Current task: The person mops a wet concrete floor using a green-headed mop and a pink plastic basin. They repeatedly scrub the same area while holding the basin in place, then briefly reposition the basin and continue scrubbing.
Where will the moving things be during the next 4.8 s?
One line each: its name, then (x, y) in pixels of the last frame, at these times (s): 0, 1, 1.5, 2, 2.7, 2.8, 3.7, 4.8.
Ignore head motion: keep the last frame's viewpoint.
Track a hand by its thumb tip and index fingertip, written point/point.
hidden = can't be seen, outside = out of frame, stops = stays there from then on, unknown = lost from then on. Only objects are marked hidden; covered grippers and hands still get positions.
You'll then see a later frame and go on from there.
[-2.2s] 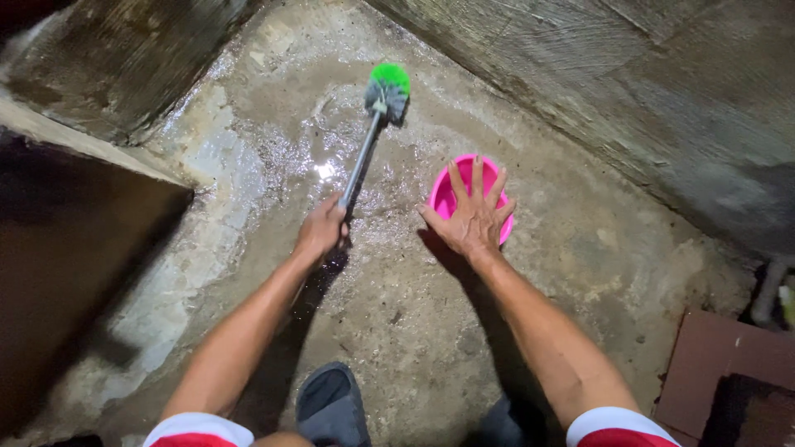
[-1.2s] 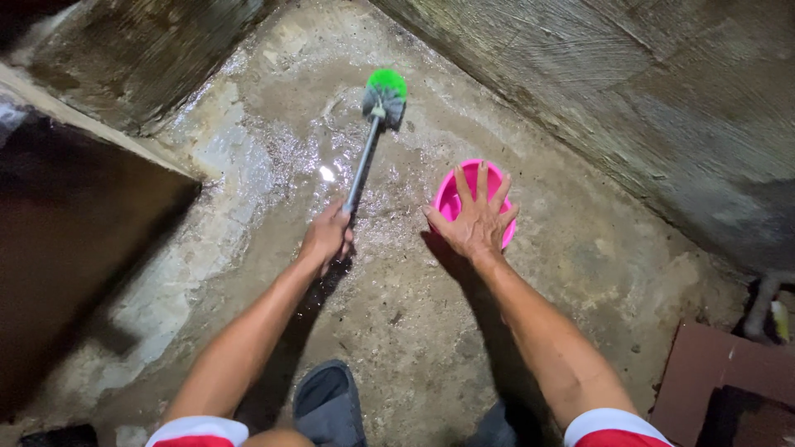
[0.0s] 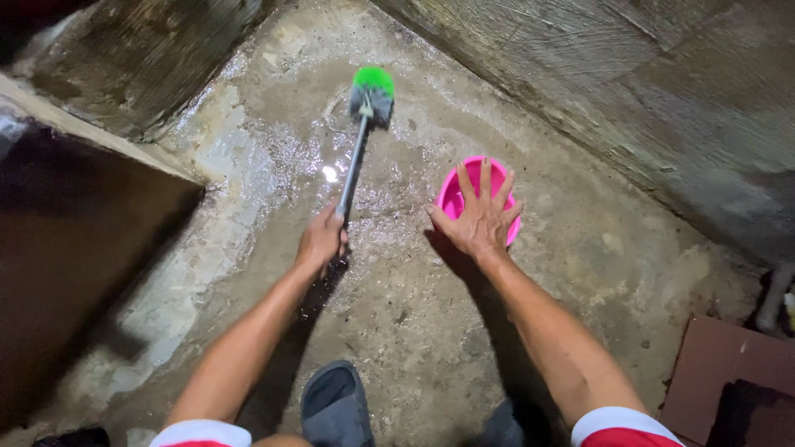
green and grey long-handled scrub brush: (361, 134) (354, 134) (354, 136) (341, 177) (340, 175) (341, 172) (342, 143) (339, 156)
left hand: (337, 217)/(342, 206) (332, 218)/(332, 208) (329, 220)/(330, 209) (319, 268)/(320, 252) (321, 268)/(318, 256) (322, 263)/(320, 250) (322, 231)/(322, 220) (317, 246)/(317, 232)

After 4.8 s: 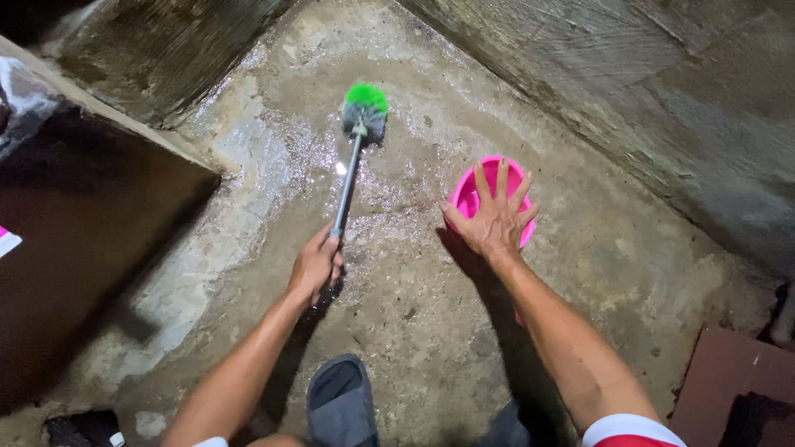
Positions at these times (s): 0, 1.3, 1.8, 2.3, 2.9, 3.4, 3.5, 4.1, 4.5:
green and grey long-handled scrub brush: (356, 150) (410, 121) (416, 159) (436, 174) (456, 155) (468, 155) (472, 151) (472, 160) (459, 200)
pink plastic basin with handle: (491, 204) (550, 226) (553, 224) (560, 228) (548, 226) (552, 225) stops
left hand: (331, 240)/(331, 225) (371, 196)/(371, 181) (376, 237)/(377, 221) (407, 257)/(398, 243) (424, 230)/(415, 215) (433, 228)/(425, 215) (436, 221)/(429, 208) (434, 234)/(425, 221) (428, 278)/(417, 263)
right hand: (448, 208)/(478, 168) (503, 229)/(535, 188) (506, 230)/(529, 190) (512, 238)/(534, 193) (507, 238)/(522, 193) (508, 234)/(530, 190) stops

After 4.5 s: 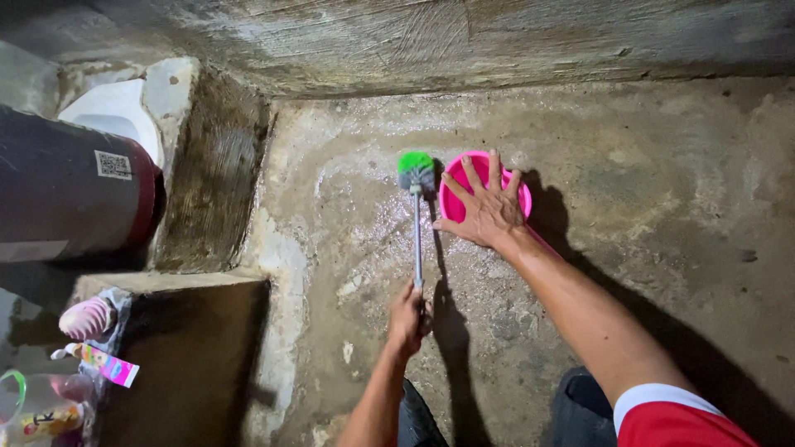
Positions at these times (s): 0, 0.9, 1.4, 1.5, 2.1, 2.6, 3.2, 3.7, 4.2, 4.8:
green and grey long-handled scrub brush: (417, 210) (417, 209) (415, 187) (415, 204) (410, 181) (410, 172) (415, 192) (415, 206) (403, 166) (401, 173)
left hand: (417, 288)/(414, 278) (417, 290)/(414, 280) (416, 260)/(413, 251) (418, 283)/(415, 274) (415, 254)/(414, 248) (413, 245)/(410, 237) (426, 270)/(422, 261) (419, 289)/(415, 277) (408, 241)/(407, 234) (407, 248)/(403, 240)

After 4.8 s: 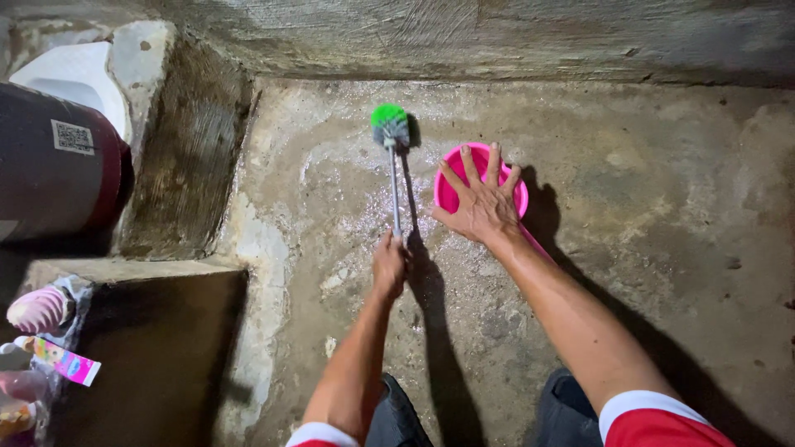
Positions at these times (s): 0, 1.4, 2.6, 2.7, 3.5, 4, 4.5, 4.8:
green and grey long-handled scrub brush: (393, 161) (386, 179) (391, 192) (390, 202) (391, 196) (385, 187) (383, 162) (389, 203)
left hand: (396, 240)/(392, 232) (395, 259)/(392, 249) (394, 272)/(393, 263) (395, 285)/(392, 275) (398, 274)/(395, 267) (395, 269)/(390, 260) (388, 241)/(383, 232) (399, 282)/(394, 271)

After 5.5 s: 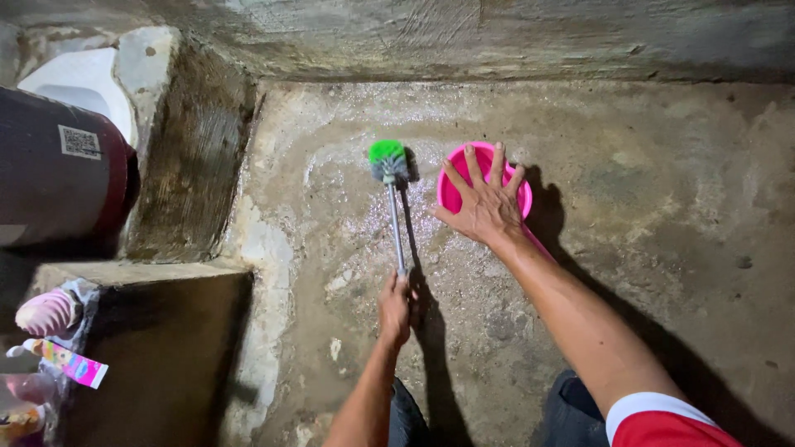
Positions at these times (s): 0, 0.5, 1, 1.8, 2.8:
green and grey long-handled scrub brush: (393, 199) (386, 161) (388, 190) (383, 181) (381, 168)
left hand: (403, 280)/(398, 270) (389, 235)/(392, 229) (405, 269)/(401, 258) (394, 256)/(391, 247) (386, 244)/(383, 237)

